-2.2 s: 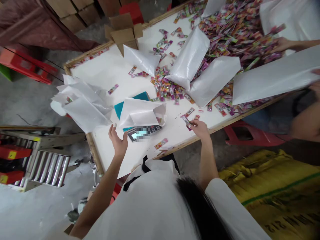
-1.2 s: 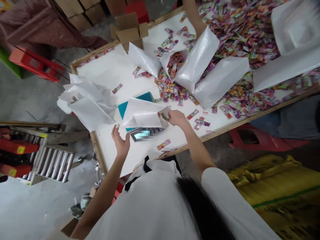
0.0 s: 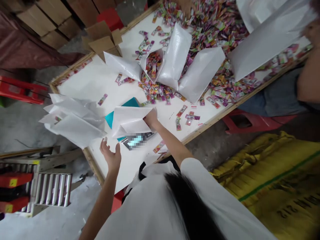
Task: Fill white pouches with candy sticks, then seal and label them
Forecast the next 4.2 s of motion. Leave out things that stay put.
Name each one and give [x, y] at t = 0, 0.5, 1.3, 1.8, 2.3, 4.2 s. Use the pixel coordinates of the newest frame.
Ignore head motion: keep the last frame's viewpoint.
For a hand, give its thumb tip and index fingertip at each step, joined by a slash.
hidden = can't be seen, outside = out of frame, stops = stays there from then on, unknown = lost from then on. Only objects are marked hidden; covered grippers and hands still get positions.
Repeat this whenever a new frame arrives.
white pouch of candy: [132, 121] [132, 121] [132, 121] [132, 121] [132, 121] [66, 131]
left hand: [119, 144]/[107, 138] [120, 142]/[109, 137] [120, 143]/[109, 137] [119, 144]/[107, 139] [120, 146]/[109, 140] [104, 144]/[82, 146]

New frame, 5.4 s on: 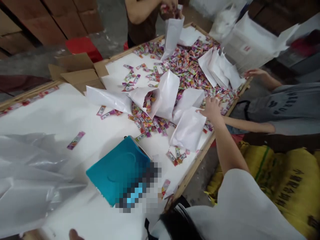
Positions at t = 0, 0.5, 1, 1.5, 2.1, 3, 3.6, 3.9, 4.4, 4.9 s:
white pouch of candy: [189, 130] [191, 132] [119, 173] [128, 166] [133, 166] stops
small bunch of candy sticks: hidden hidden hidden hidden hidden hidden [171, 165] [188, 167] [189, 164] [187, 168]
right hand: [194, 110]/[203, 99] [197, 125]/[199, 123] [138, 197]/[141, 206] [160, 171]/[154, 168] [168, 157]/[168, 153] [149, 163]/[147, 160] [175, 166]/[176, 165] [191, 168]/[192, 167] [190, 166]/[191, 162] [149, 165]/[147, 158]

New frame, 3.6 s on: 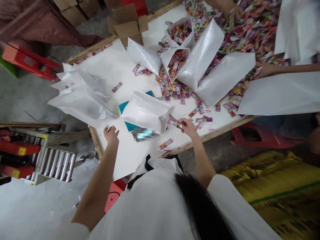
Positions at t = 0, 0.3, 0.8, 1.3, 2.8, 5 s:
small bunch of candy sticks: [176, 123] [191, 130] [193, 129] [190, 132] hidden hidden
left hand: [114, 127]/[109, 126] [114, 130]/[108, 130] [114, 132]/[108, 131] [114, 132]/[108, 131] [115, 136]/[110, 136] [118, 124]/[109, 129]
right hand: [179, 124]/[180, 124] [193, 131]/[195, 132] [194, 131]/[197, 130] [158, 117]/[159, 112] [190, 138]/[190, 134] [134, 55]/[130, 46]

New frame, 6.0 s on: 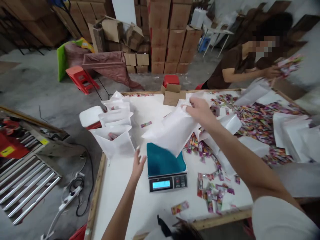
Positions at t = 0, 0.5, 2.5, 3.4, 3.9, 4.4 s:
white pouch of candy: [173, 130] [165, 156] [168, 161] stops
small bunch of candy sticks: hidden hidden [200, 172] [208, 183] [213, 189] hidden
left hand: [143, 154]/[138, 149] [145, 149]/[146, 152] [138, 169]/[133, 164] [137, 171]/[132, 165] stops

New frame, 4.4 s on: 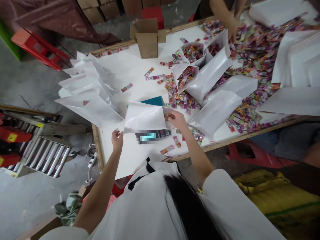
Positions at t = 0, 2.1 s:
right hand: [169, 118]/[168, 118] [185, 127]/[185, 127]

